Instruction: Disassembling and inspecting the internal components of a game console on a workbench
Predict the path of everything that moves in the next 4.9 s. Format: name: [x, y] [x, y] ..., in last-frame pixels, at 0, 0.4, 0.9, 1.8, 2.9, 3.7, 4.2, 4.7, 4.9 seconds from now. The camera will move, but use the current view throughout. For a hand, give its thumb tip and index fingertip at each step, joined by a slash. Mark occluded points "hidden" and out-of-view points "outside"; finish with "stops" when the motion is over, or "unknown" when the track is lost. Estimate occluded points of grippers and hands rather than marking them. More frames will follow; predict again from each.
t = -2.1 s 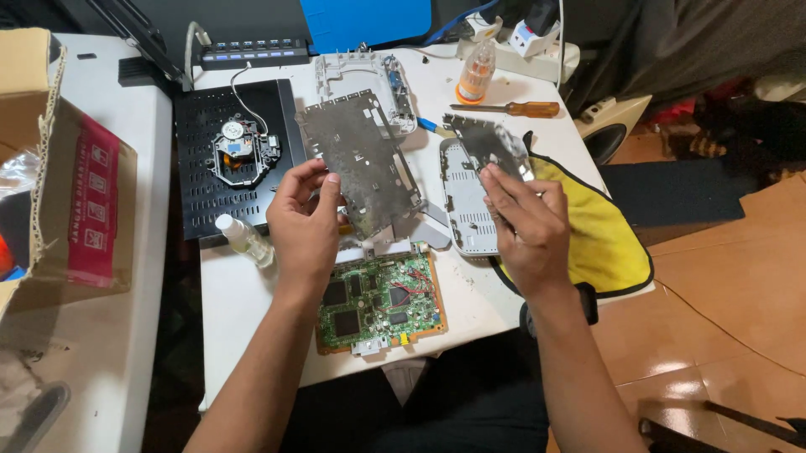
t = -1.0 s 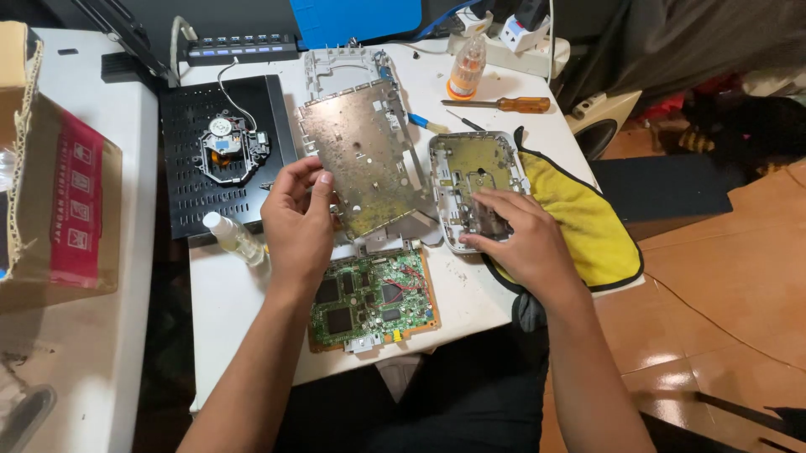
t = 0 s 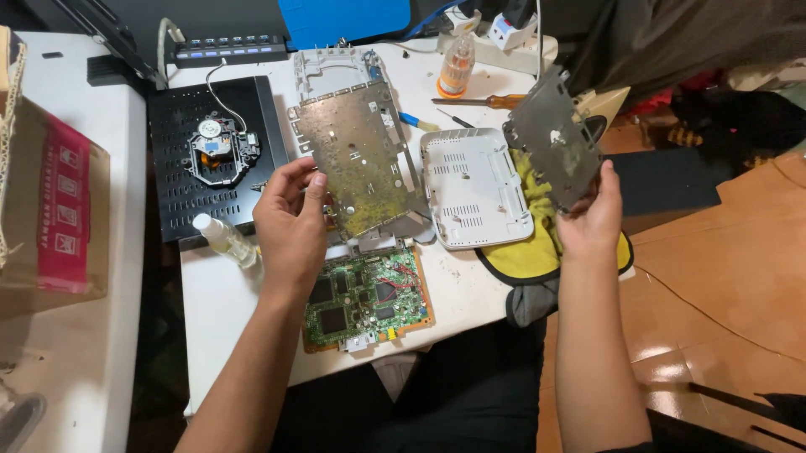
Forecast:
large flat metal shield plate: [356, 160] [357, 164] [384, 174] [508, 182] [504, 183] [503, 191] [506, 201] [506, 201] [490, 189]
smaller embossed metal shield: [554, 138] [524, 142] [554, 124] [550, 128] [548, 129] [546, 122] [483, 130] [343, 75] [338, 74]
left hand: [316, 177]/[314, 163] [316, 176]/[314, 162] [340, 187]/[339, 169] [446, 192]/[436, 166] [473, 237]/[464, 209] [456, 179]/[460, 161] [443, 175]/[437, 144] [333, 135]/[316, 113] [323, 136]/[307, 114]
right hand: [607, 152]/[591, 165] [583, 165]/[572, 151] [579, 180]/[578, 152] [576, 180]/[575, 152] [577, 180]/[575, 150] [577, 181]/[576, 144] [539, 190]/[535, 156] [507, 187]/[519, 168] [494, 192]/[512, 172]

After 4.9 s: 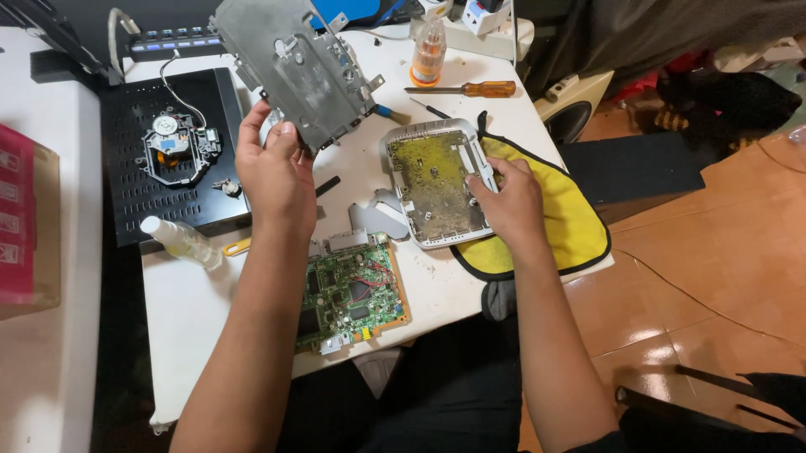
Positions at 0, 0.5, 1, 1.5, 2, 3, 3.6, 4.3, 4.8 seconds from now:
large flat metal shield plate: [437, 186] [440, 178] [451, 182] hidden hidden [452, 189] [455, 192] stops
smaller embossed metal shield: [300, 65] [318, 71] [455, 170] [455, 173] [452, 171] [379, 125] [392, 135] [405, 144] [400, 136]
white vented console bottom shell: [442, 186] [448, 177] [457, 176] [455, 173] [453, 175] [456, 188] [459, 189] stops
left hand: [287, 131]/[269, 108] [308, 130]/[290, 98] [423, 211]/[423, 185] [429, 201]/[402, 174] [422, 187]/[406, 180] [357, 131]/[349, 124] [368, 143]/[361, 133] [374, 151]/[371, 141] [372, 147]/[369, 137]
right hand: [469, 184]/[487, 164] [499, 167]/[509, 150] [509, 159]/[514, 155] [479, 179]/[512, 151] [489, 177]/[517, 150] [502, 165]/[495, 156] [514, 164]/[505, 159] stops

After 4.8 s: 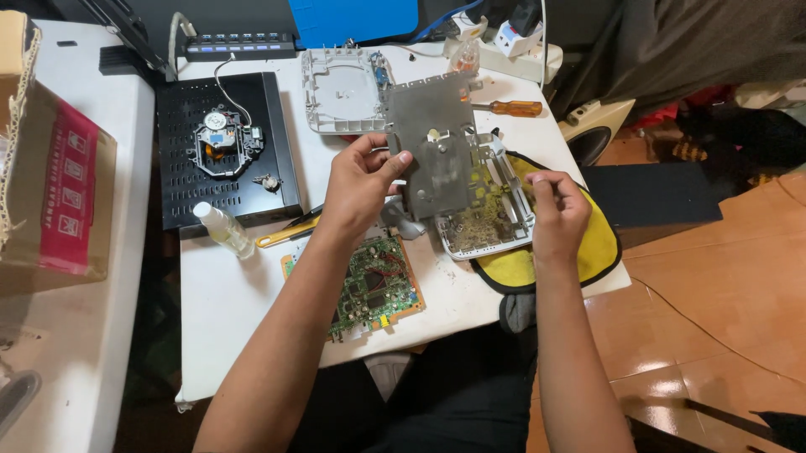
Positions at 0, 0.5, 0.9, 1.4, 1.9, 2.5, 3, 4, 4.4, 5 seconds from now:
large flat metal shield plate: [486, 205] [486, 208] [486, 207] [462, 193] stops
smaller embossed metal shield: [433, 146] [431, 139] [431, 142] [405, 147] [387, 144] [370, 154] [366, 154] [362, 145] stops
white vented console bottom shell: [489, 201] [489, 203] [488, 202] [468, 193] stops
green circuit board: [365, 287] [365, 287] [365, 287] [365, 287] [353, 282] [349, 284] [374, 278] [413, 265] [412, 215] [371, 169]
left hand: [406, 155]/[404, 145] [411, 157]/[400, 146] [413, 155]/[400, 148] [384, 136]/[378, 127] [362, 139]/[365, 134] [354, 156]/[343, 125] [346, 146]/[339, 132] [413, 242]/[427, 198] [406, 192]/[402, 158] [345, 127]/[338, 118]
right hand: [537, 177]/[530, 177] [529, 177]/[523, 181] [530, 178]/[523, 181] [484, 207]/[483, 209] [372, 329]/[379, 319] [376, 331]/[381, 312] [411, 315]/[411, 304] [475, 298]/[468, 292] [499, 249]/[519, 214] [505, 202]/[507, 191]

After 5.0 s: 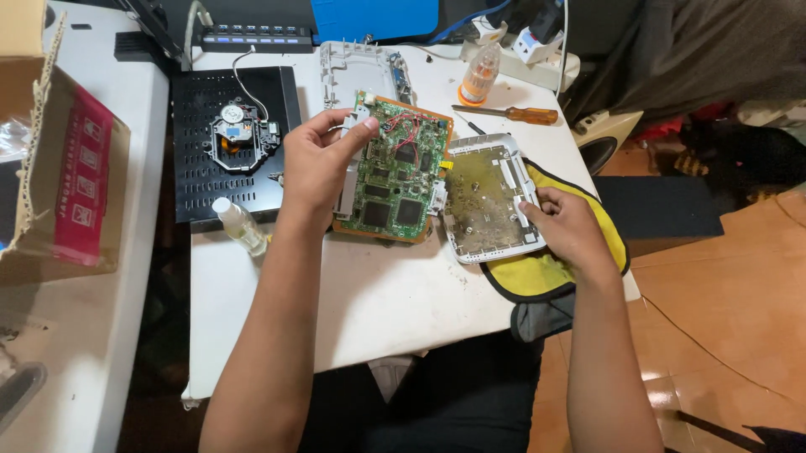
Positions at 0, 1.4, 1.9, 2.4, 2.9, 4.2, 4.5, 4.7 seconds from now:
large flat metal shield plate: [486, 200] [380, 307] [410, 331] stops
white vented console bottom shell: [491, 200] [380, 310] [421, 330] stops
green circuit board: [393, 170] [395, 178] [439, 190] [385, 271] [395, 266] [408, 261] [366, 213] [382, 219]
left hand: [368, 126]/[359, 117] [367, 126]/[350, 93] [394, 145]/[379, 108] [353, 223]/[343, 192] [357, 230]/[347, 196] [371, 241]/[356, 199] [316, 206]/[309, 181] [325, 204]/[319, 179]
right hand: [521, 209]/[522, 197] [434, 319]/[464, 272] [484, 273]/[479, 252] [456, 238]/[447, 231] [472, 244]/[455, 233] [465, 254]/[468, 225] [487, 238]/[485, 217] [482, 239]/[478, 221]

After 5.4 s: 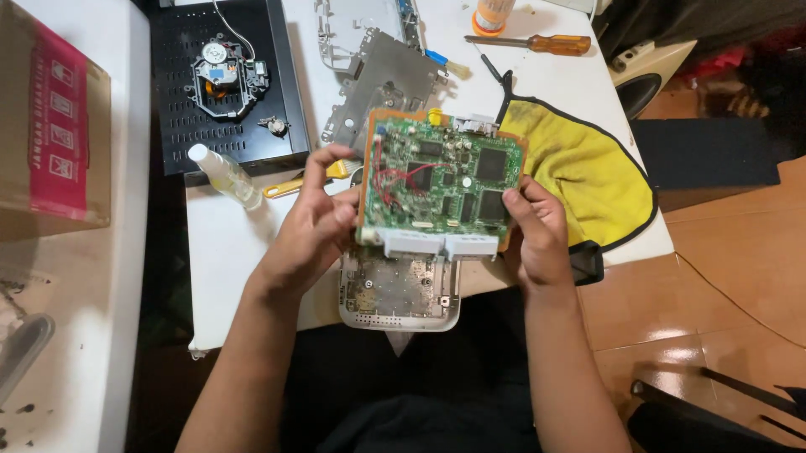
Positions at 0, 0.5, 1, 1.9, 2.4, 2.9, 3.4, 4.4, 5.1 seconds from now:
white vented console bottom shell: [401, 291] [401, 291] [401, 291] [401, 291] [399, 253] [390, 251] [391, 252] [391, 252] [383, 254]
green circuit board: [440, 184] [426, 174] [406, 236] [407, 244] [403, 243] [396, 243] [395, 246] [396, 248] [388, 250]
left hand: [357, 213]/[352, 162] [393, 243]/[405, 184] [359, 189]/[351, 155] [370, 189]/[376, 179] [364, 190]/[365, 166] [356, 190]/[355, 155] [353, 186]/[358, 171] [353, 186]/[363, 172] [315, 174]/[339, 150]
right hand: [507, 178]/[501, 184] [494, 202]/[478, 179] [463, 219]/[459, 179] [451, 206]/[462, 195] [446, 211]/[451, 190] [430, 239]/[442, 189] [437, 249]/[443, 192] [433, 248]/[446, 199] [427, 248]/[435, 198]

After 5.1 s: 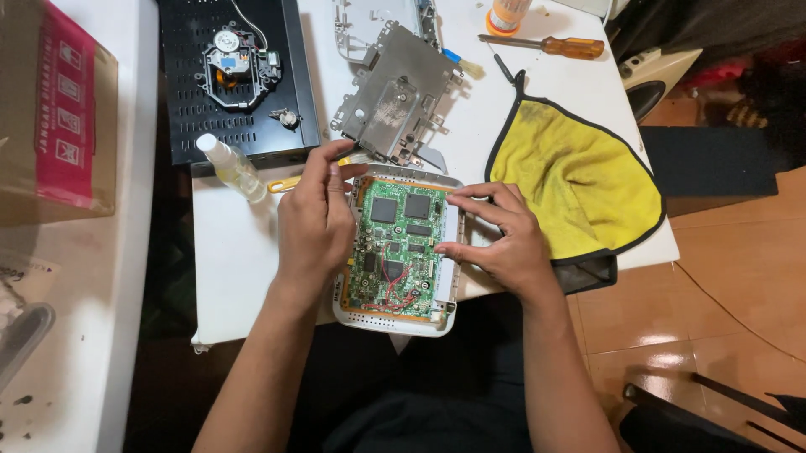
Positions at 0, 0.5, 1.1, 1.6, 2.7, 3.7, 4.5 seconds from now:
large flat metal shield plate: hidden hidden hidden [391, 291] [393, 253] [402, 256] [398, 277]
white vented console bottom shell: [399, 254] [400, 253] [401, 255] [393, 297] [396, 257] [404, 260] [399, 284]
green circuit board: [399, 249] [400, 248] [401, 249] [423, 187] [359, 120] [363, 126] [383, 161]
left hand: [329, 170]/[354, 146] [347, 180]/[354, 174] [353, 179]/[359, 171] [390, 193]/[393, 160] [290, 148]/[313, 115] [297, 153]/[292, 125] [333, 162]/[346, 133]
right hand: [437, 248]/[448, 198] [451, 216]/[464, 180] [443, 254]/[458, 205] [469, 198]/[500, 145] [406, 324]/[401, 286] [423, 327]/[404, 293] [430, 253]/[450, 241]

